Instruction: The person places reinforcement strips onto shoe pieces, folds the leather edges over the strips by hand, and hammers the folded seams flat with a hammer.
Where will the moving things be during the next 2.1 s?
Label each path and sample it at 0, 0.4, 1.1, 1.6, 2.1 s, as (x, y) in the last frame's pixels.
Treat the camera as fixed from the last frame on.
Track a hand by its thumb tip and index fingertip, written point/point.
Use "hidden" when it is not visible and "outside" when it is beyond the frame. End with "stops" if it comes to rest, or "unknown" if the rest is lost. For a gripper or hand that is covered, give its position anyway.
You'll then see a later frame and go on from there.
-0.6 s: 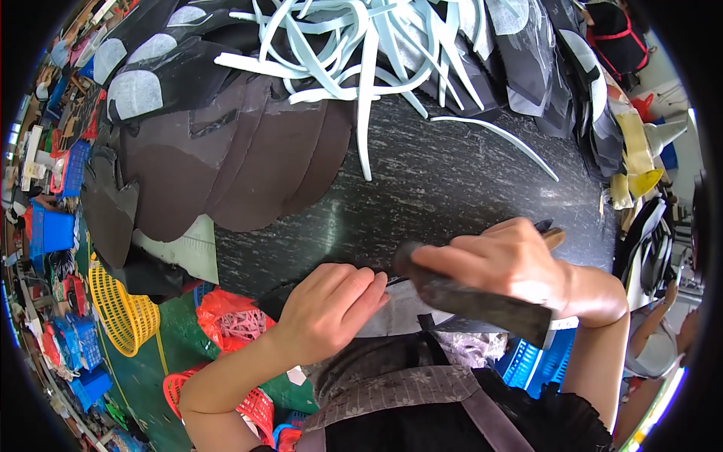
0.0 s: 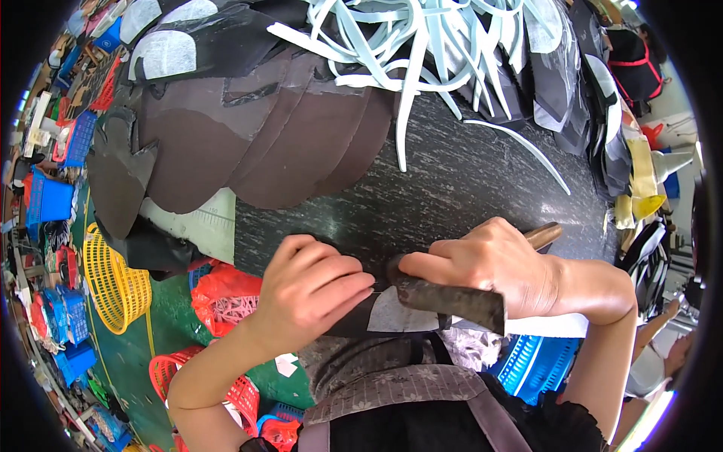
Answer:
metal hammer with wooden handle: (454, 297) (495, 261) (474, 291) (480, 287) (444, 270)
black leather shoe piece with white patch: (382, 310) (409, 298) (406, 296) (397, 294) (395, 292)
left hand: (360, 292)/(364, 278) (361, 294)/(376, 279) (382, 272)/(394, 256) (360, 267)/(369, 246) (344, 281)/(363, 251)
right hand: (435, 287)/(429, 271) (458, 266)/(448, 236) (454, 277)/(453, 256) (446, 275)/(436, 252) (425, 261)/(413, 241)

